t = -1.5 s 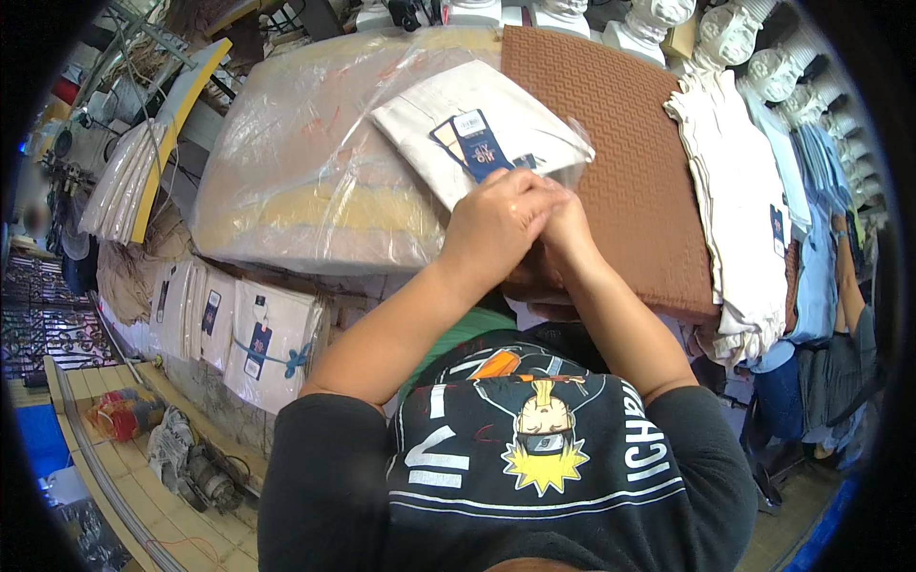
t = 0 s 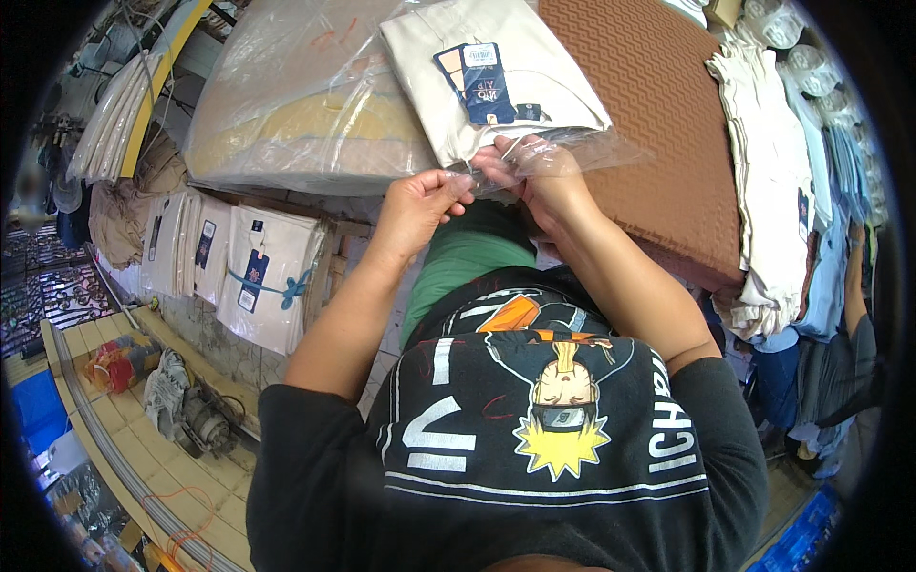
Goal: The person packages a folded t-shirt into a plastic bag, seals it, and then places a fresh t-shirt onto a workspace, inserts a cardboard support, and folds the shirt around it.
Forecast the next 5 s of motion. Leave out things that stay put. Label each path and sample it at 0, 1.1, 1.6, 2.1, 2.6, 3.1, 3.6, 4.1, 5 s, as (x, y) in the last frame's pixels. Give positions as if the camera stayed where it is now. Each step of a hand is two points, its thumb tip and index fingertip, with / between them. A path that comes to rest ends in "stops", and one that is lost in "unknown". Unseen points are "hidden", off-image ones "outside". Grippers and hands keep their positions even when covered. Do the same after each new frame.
left hand: (467, 179)/(469, 192) (576, 169)/(585, 146) (598, 182)/(617, 159) (598, 191)/(619, 160) (596, 161)/(615, 103) (508, 127)/(508, 78) (526, 157)/(535, 107) (522, 156)/(524, 95) (554, 214)/(576, 176)
right hand: (504, 136)/(494, 142) (580, 198)/(579, 177) (533, 182)/(545, 139) (533, 168)/(551, 127) (543, 189)/(570, 135) (544, 217)/(568, 155) (531, 195)/(550, 131) (538, 195)/(554, 133) (560, 205)/(566, 150)

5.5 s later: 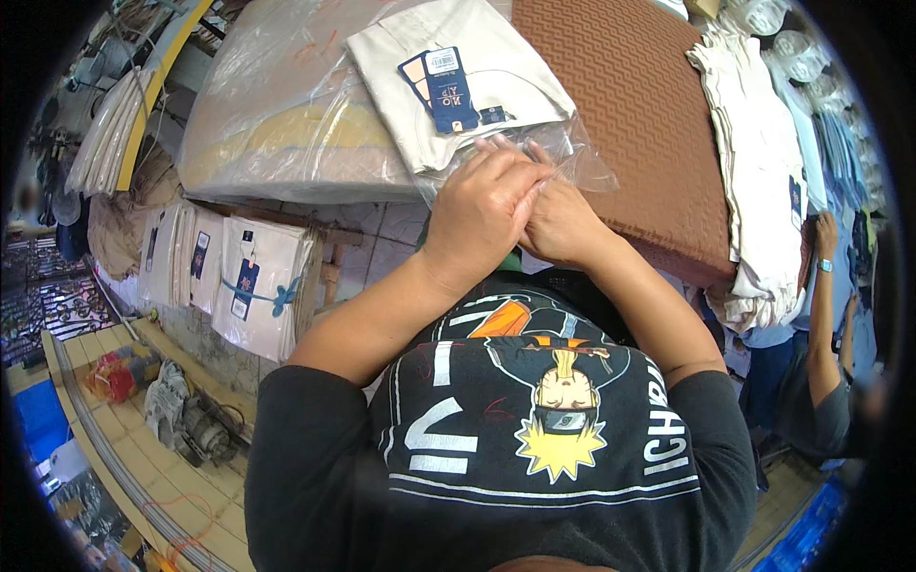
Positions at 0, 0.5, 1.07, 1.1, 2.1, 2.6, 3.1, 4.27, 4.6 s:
left hand: (533, 188)/(541, 173) (538, 195)/(545, 177) (542, 199)/(552, 181) (542, 199)/(552, 182) (552, 228)/(546, 192) (469, 86)/(468, 66) (479, 120)/(481, 70) (469, 87)/(438, 52) (447, 54)/(426, 22)
right hand: (497, 216)/(480, 166) (468, 207)/(451, 154) (450, 179)/(452, 126) (445, 179)/(450, 124) (479, 182)/(471, 128) (493, 186)/(476, 146) (509, 191)/(517, 134) (479, 68)/(482, 32) (449, 50)/(451, 14)

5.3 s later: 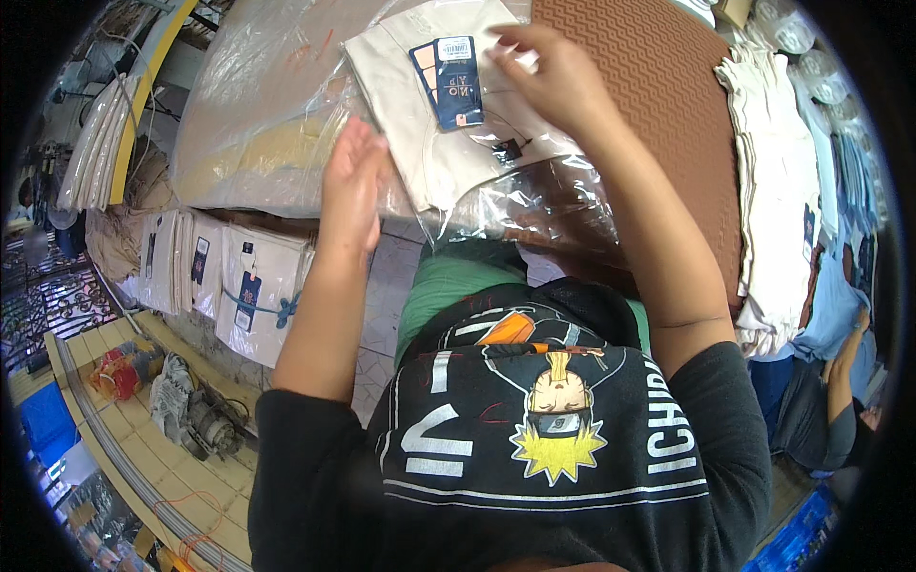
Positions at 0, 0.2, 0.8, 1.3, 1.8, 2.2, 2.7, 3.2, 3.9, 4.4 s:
folded cream t-shirt in clear plastic bag: (458, 103) (472, 98) (485, 106) (639, 61) (638, 120) (638, 115) (644, 121) (640, 120) (627, 114) (625, 131)
left hand: (382, 132)/(363, 112) (417, 192)/(420, 173) (391, 145)/(388, 126) (572, 37)/(551, 37) (522, 151)/(518, 158) (543, 147)/(527, 151) (524, 163)/(545, 130) (549, 166)/(575, 147) (549, 105)/(547, 111) (542, 140)/(541, 151)
right hand: (484, 63)/(491, 37) (403, 170)/(430, 132) (455, 64)/(449, 52) (718, 130)/(706, 123) (688, 235)/(681, 241) (690, 221)/(686, 230) (696, 234)/(711, 211) (691, 232)/(686, 211) (690, 181)/(686, 177) (691, 198)/(686, 201)

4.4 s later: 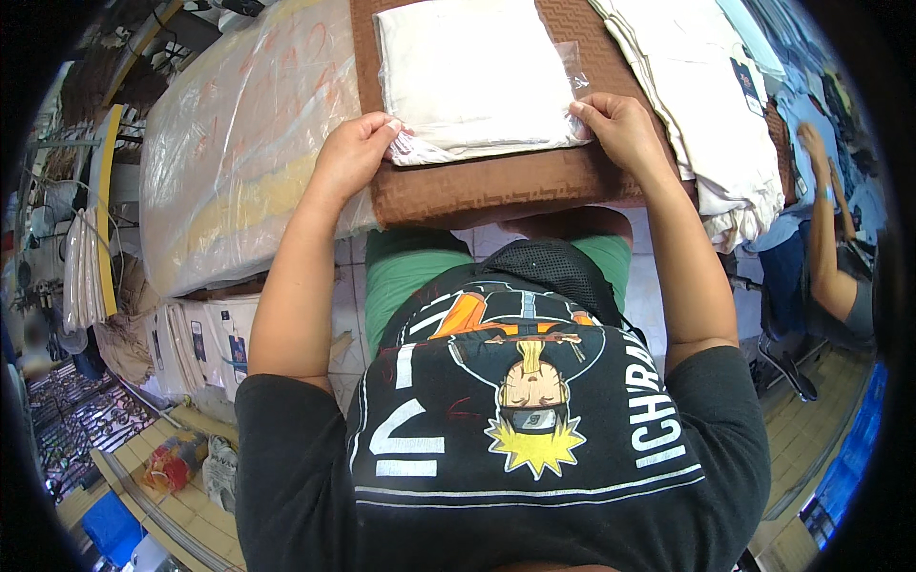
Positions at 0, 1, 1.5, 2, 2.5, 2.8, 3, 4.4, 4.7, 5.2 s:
folded cream t-shirt in clear plastic bag: (475, 77) (464, 66) stops
left hand: (396, 125)/(406, 135) (387, 85)/(401, 92) (386, 86)/(396, 95) (386, 88)/(391, 96) (384, 91)/(375, 89) (455, 64)/(441, 26) (504, 96)/(498, 58) (458, 36)/(438, 8) unknown
right hand: (575, 106)/(578, 112) (560, 55)/(558, 64) (559, 56)/(562, 63) (565, 57)/(567, 62) (562, 60)/(564, 65) (560, 62)/(564, 67) (569, 63)/(578, 56) (469, 32)/(466, 2) unknown

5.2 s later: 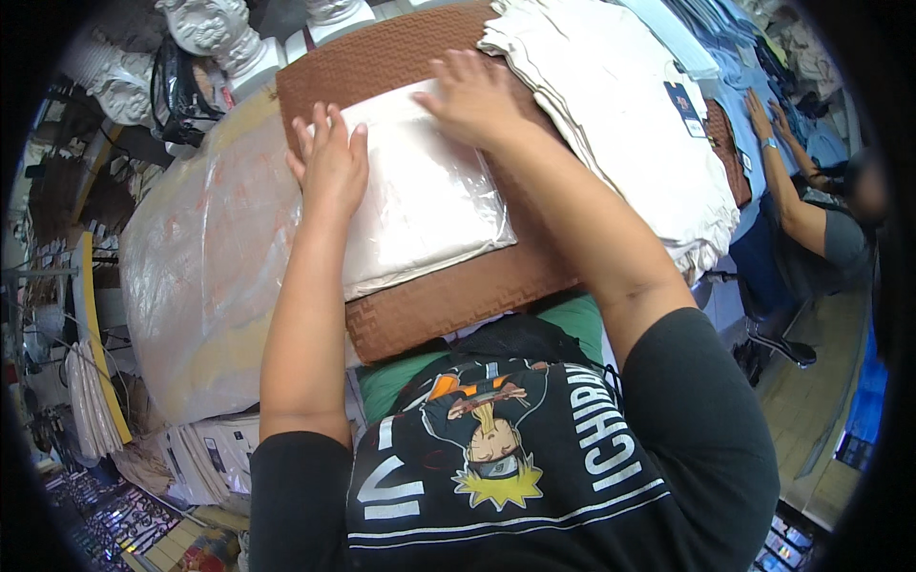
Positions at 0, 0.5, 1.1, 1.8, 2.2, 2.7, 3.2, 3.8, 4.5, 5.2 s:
folded cream t-shirt in clear plastic bag: (408, 186) (408, 186) (408, 186) (412, 164) (491, 272) (442, 199) (441, 210) (439, 230) (424, 237) (420, 238)
left hand: (367, 132)/(333, 110) (322, 154)/(287, 145) (293, 232)/(269, 223) (347, 250)/(290, 213) (359, 286)/(343, 234) (385, 222)/(378, 211) (362, 213)/(355, 207) (351, 214)/(349, 211) (415, 242)/(404, 217) (449, 346)/(444, 305)

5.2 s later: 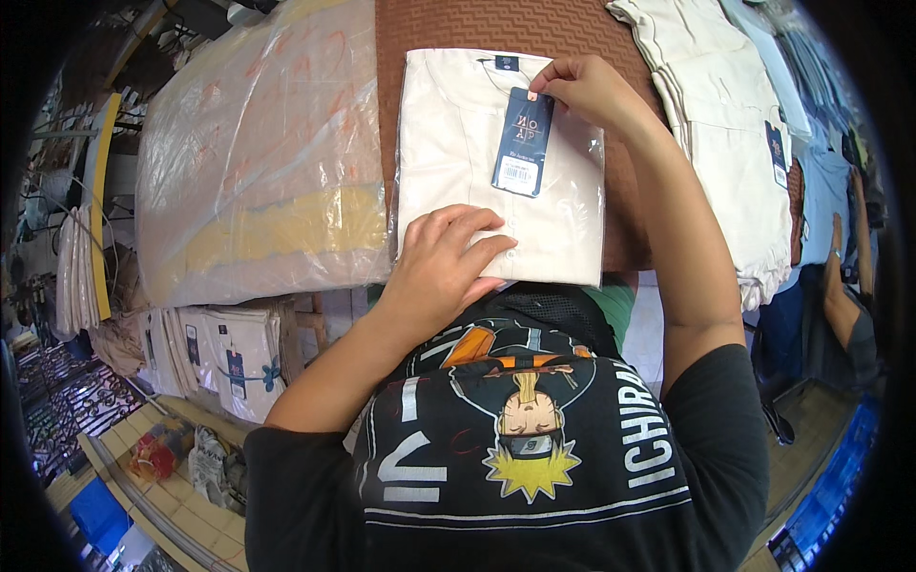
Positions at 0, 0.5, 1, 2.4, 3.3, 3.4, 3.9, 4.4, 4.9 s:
folded cream t-shirt in clear plastic bag: (501, 163) (501, 166) (506, 169) (509, 173) (432, 218) (408, 221) (196, 308) (150, 372) (208, 317)
left hand: (495, 288)/(508, 243) (496, 277)/(504, 229) (498, 93)/(481, 58) (429, 217)/(425, 204) (390, 294)/(398, 262) (377, 298)/(386, 265) (204, 366)/(197, 342) (165, 406)/(160, 405) (235, 359)/(226, 364)
right hand: (546, 87)/(537, 89) (556, 76)/(545, 74) (516, 101)/(534, 63) (610, 226)/(617, 221) (565, 181)/(554, 159) (537, 191)/(524, 158) (287, 263)/(265, 212) (343, 196)/(334, 151) (380, 198)/(366, 156)

